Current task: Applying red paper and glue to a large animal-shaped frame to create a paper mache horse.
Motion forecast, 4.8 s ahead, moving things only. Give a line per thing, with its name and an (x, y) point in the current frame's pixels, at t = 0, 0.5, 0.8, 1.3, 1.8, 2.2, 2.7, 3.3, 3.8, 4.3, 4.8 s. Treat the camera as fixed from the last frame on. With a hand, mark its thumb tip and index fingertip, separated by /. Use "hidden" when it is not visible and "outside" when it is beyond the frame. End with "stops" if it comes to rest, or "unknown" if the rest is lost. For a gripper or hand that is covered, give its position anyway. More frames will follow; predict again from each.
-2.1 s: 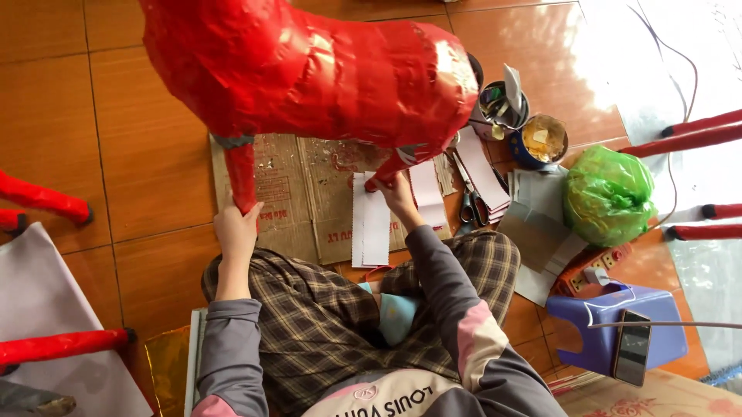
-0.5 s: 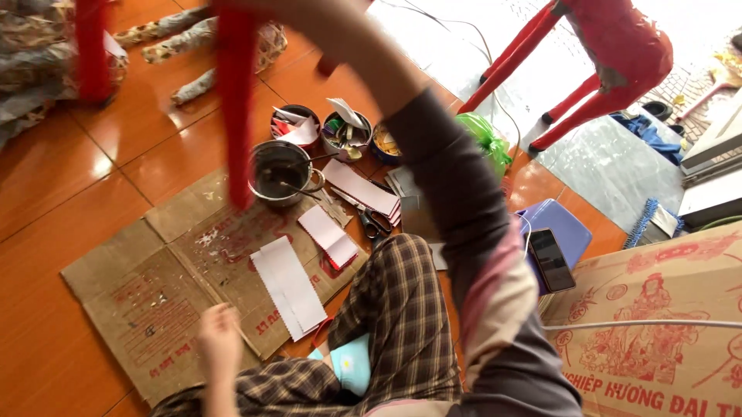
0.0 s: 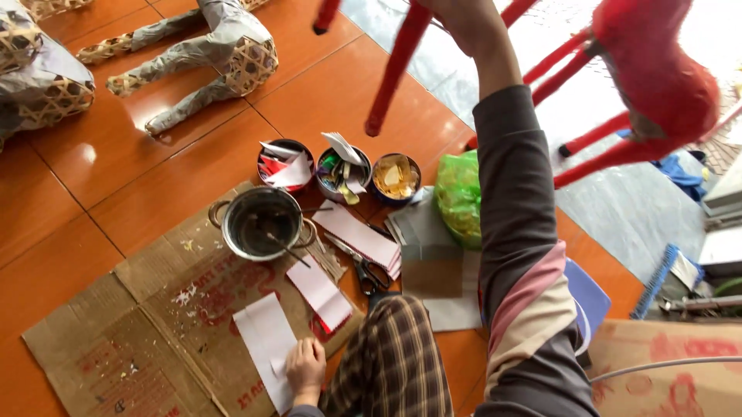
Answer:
red paper horse: (423, 17) outside outside outside outside (393, 411) stops
red paper horse with grey belly: outside outside outside outside outside outside outside outside outside outside (44, 411)
left hand: (313, 339)/(314, 350) (313, 344)/(316, 355) (308, 347)/(311, 357) (307, 352)/(311, 362) (311, 349)/(314, 359) (319, 348)/(319, 356) (317, 384)/(319, 375) outside outside outside outside
right hand: outside (440, 23)/(447, 16) (453, 34)/(462, 26) (459, 43)/(470, 34) (449, 62)/(474, 46) (392, 176)/(396, 168) (299, 366)/(284, 364) (296, 369)/(300, 370) (293, 386)/(295, 382) outside outside

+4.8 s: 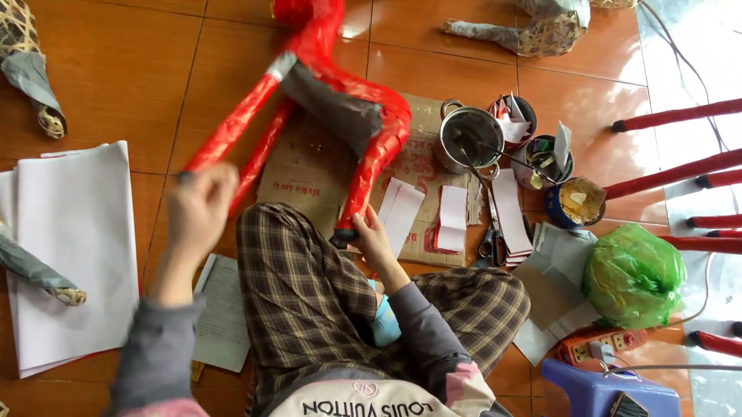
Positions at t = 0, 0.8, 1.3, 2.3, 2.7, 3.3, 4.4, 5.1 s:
printed paper booklet: (221, 313) (193, 274) (294, 290) (298, 290) (300, 295) (279, 343) (219, 306) (219, 306)
thin printed paper sheet: hidden hidden hidden (300, 286) (306, 290) (292, 282) (406, 261) (428, 252)
left hand: (235, 179)/(235, 180) (197, 257)/(189, 256) (277, 277)/(269, 272) (258, 256)/(261, 246) (253, 246)/(260, 245) (235, 276)/(237, 267) (405, 243)/(400, 241) (426, 240)/(429, 240)
right hand: (356, 214)/(364, 202) (387, 220)/(390, 226) (302, 267)/(298, 234) (307, 255)/(309, 247) (306, 262)/(302, 258) (320, 351)/(302, 361) (430, 243)/(434, 219) (444, 227)/(439, 231)

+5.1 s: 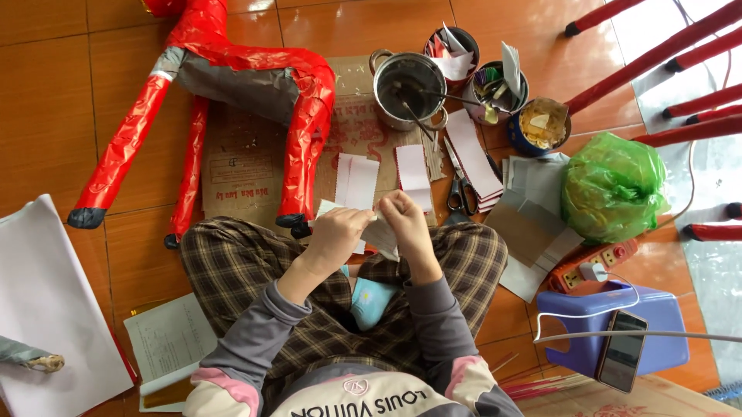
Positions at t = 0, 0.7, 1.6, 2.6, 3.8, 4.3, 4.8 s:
thin printed paper sheet: (373, 232) (328, 205) (363, 268) (248, 220) (347, 222) (348, 223) (320, 238)
left hand: (369, 219)/(373, 218) (276, 191)/(274, 196) (357, 234)/(364, 235) (184, 210)/(178, 215) (327, 206)/(345, 202) (360, 232)/(347, 203) (322, 243)/(318, 215)
right hand: (382, 202)/(378, 207) (441, 193)/(444, 195) (373, 234)/(372, 232) (437, 191)/(437, 200) (357, 246)/(348, 240) (352, 222)/(376, 186) (333, 231)/(322, 231)

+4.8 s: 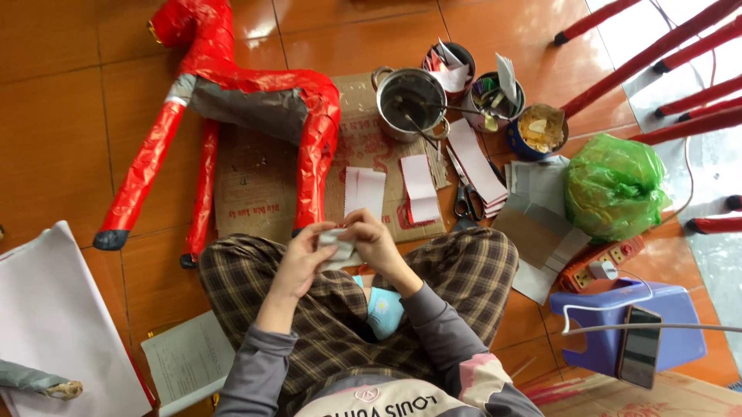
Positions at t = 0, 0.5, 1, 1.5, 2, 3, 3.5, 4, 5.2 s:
red paper horse with grey belly: (255, 98) (243, 99) (253, 102) (275, 156) (268, 155) (222, 100) (205, 87) stops
thin printed paper sheet: (337, 247) (234, 241) (240, 228) (343, 214) (345, 184) hidden hidden hidden hidden
red paper strip with white back: (420, 188) (420, 188) (420, 188) (420, 188) (420, 188) (420, 188) (420, 188) (422, 184) (360, 194)
left hand: (341, 251)/(335, 224) (232, 251)/(225, 244) (238, 240)/(235, 233) (336, 220)/(342, 205) (345, 215)/(343, 211) (233, 240)/(230, 236) (367, 234)/(367, 219) (364, 232)/(344, 208) (350, 216)/(347, 211)
right hand: (349, 239)/(339, 239) (302, 218)/(277, 193) (407, 204)/(408, 173) (418, 239)/(415, 210) (414, 233)/(412, 203) (283, 211)/(279, 175) (392, 208)/(392, 207) (425, 192)/(441, 172) (427, 141)/(424, 126)

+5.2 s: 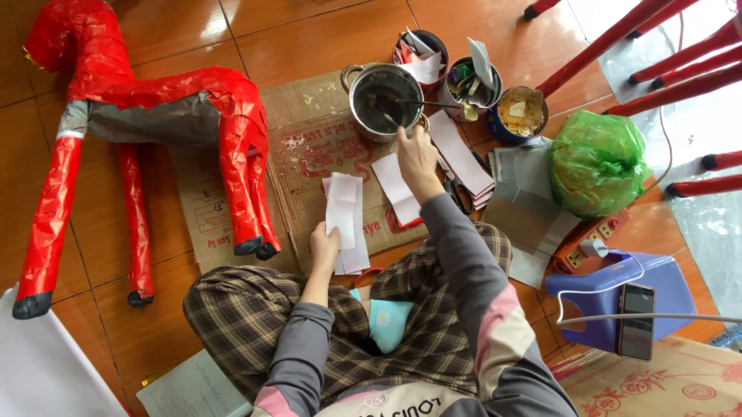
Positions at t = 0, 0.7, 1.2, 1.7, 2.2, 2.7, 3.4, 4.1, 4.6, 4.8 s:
thin glue brush: (395, 125) (372, 156) (356, 209) (347, 228) (368, 268) (380, 269) (358, 215) (357, 206) (360, 206) (345, 200)
red paper strip with white back: (343, 208) (341, 213) (341, 217) (341, 219) stops
left hand: (336, 230)/(332, 224) (328, 234)/(326, 227) (332, 237)/(336, 228) (328, 248)/(336, 236) (326, 249)/(335, 237) (328, 249)/(336, 238) (340, 272)/(344, 253) (340, 274)/(342, 252) stops
right hand: (406, 145)/(402, 130) (379, 170)/(371, 173) (387, 235)/(376, 220) (380, 249)/(367, 237) (403, 285)/(388, 276) (408, 286)/(396, 277) (387, 242)/(379, 232) (387, 228)/(376, 216) (391, 226)/(381, 217) (377, 219)/(365, 209)

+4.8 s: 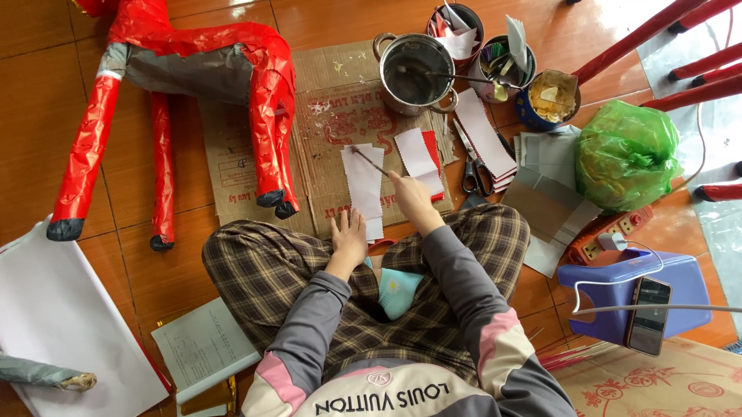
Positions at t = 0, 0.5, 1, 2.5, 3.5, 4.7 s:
red paper horse with grey belly: (191, 60) (191, 60) (191, 60) outside (331, 44) (329, 45)
thin glue brush: (371, 162) (388, 215) (407, 138) (448, 121) stops
red paper strip with white back: (364, 182) (363, 182) (365, 183) (383, 288) (343, 106) (336, 93)
left hand: (357, 241)/(361, 218) (355, 237)/(362, 217) (362, 239)/(362, 221) (243, 189)/(174, 117) (323, 185)/(282, 135) (330, 97)/(308, 44)
right hand: (400, 187)/(388, 176) (429, 223)/(411, 220) (412, 155)/(406, 149) (393, 278)/(393, 274) (352, 42)/(363, 46) (356, 78)/(346, 45)

